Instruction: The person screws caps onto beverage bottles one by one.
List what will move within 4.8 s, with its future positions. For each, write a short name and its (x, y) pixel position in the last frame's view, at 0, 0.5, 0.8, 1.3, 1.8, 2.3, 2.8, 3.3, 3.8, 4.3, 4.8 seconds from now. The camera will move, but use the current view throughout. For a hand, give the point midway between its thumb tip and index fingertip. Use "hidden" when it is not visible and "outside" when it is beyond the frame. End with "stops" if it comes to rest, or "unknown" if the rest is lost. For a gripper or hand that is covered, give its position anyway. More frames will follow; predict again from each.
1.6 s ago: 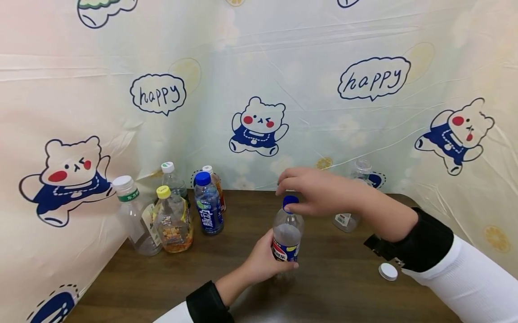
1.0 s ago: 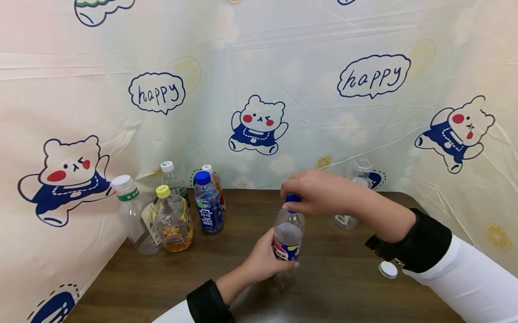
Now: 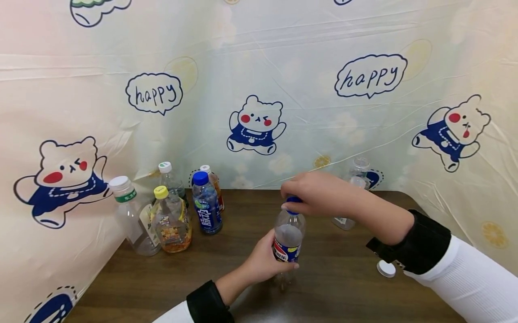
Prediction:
clear Pepsi bottle: (287, 242) (285, 242) (286, 242) (286, 242) (283, 243) (282, 243) (277, 243) (248, 206) (242, 196) stops
blue Pepsi bottle cap: (294, 202) (290, 204) (288, 201) (289, 200) (287, 202) (285, 203) (278, 203) (245, 174) (238, 165) stops
left hand: (293, 248) (292, 248) (293, 248) (293, 247) (290, 247) (288, 249) (282, 248) (251, 212) (243, 200) stops
right hand: (284, 209) (284, 209) (283, 207) (284, 205) (300, 198) (311, 219) (309, 236) (310, 239) stops

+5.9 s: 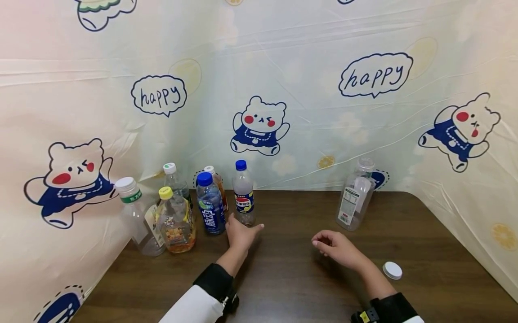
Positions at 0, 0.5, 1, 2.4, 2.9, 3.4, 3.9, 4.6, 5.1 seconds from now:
large clear bottle with green neck label: (356, 195) (356, 195) (356, 195) (359, 194) (352, 195) (337, 197) (330, 201) (317, 216) (301, 224)
left hand: (245, 220) (280, 223) (327, 207) (361, 185) (355, 182) (342, 184) (333, 188) (317, 203) (299, 210)
right hand: (312, 244) (316, 255) (327, 267) (348, 272) (347, 273) (339, 271) (333, 271) (327, 271) (327, 274)

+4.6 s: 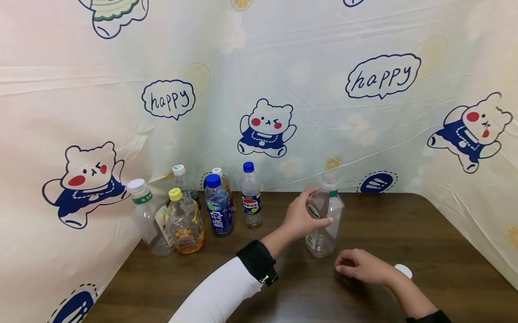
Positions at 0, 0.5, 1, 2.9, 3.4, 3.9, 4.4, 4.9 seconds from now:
large clear bottle with green neck label: (325, 217) (309, 225) (294, 233) (286, 245) (289, 246) (292, 249) (295, 251) (297, 250)
wide white bottle cap: (404, 271) (404, 271) (404, 271) (399, 273) (368, 233) (311, 198) (298, 208) (299, 207)
left hand: (325, 205) (306, 211) (290, 219) (281, 233) (285, 234) (287, 236) (293, 239) (295, 237)
right hand: (336, 272) (336, 275) (335, 275) (398, 276) (362, 238) (305, 207) (291, 214) (287, 209)

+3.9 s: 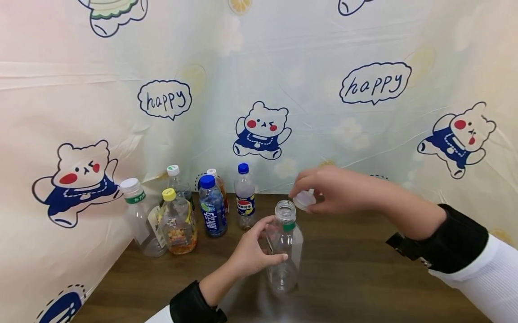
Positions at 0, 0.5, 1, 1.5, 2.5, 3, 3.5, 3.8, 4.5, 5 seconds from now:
wide white bottle cap: (304, 199) (292, 209) (292, 208) (292, 210) (292, 212) (293, 210) (292, 210) (295, 212) (289, 211) (287, 213)
left hand: (280, 237) (286, 240) (288, 238) (288, 238) (288, 240) (288, 239) (289, 239) (290, 241) (284, 241) (282, 241)
right hand: (298, 209) (285, 215) (281, 210) (285, 214) (287, 220) (288, 214) (290, 213) (290, 216) (319, 202) (320, 227)

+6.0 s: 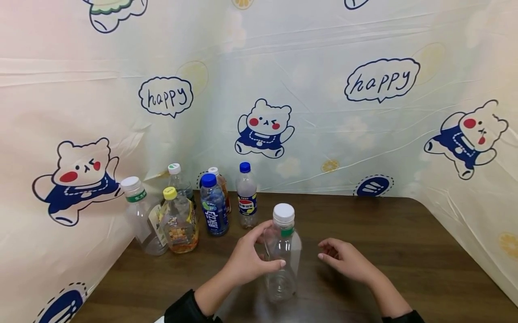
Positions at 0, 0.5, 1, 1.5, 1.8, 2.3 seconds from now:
large clear bottle with green neck label: (282, 256) (257, 235) (238, 223) (232, 217) stops
wide white bottle cap: (283, 214) (255, 197) (233, 187) (228, 181) stops
left hand: (278, 242) (252, 225) (232, 212) (226, 205) stops

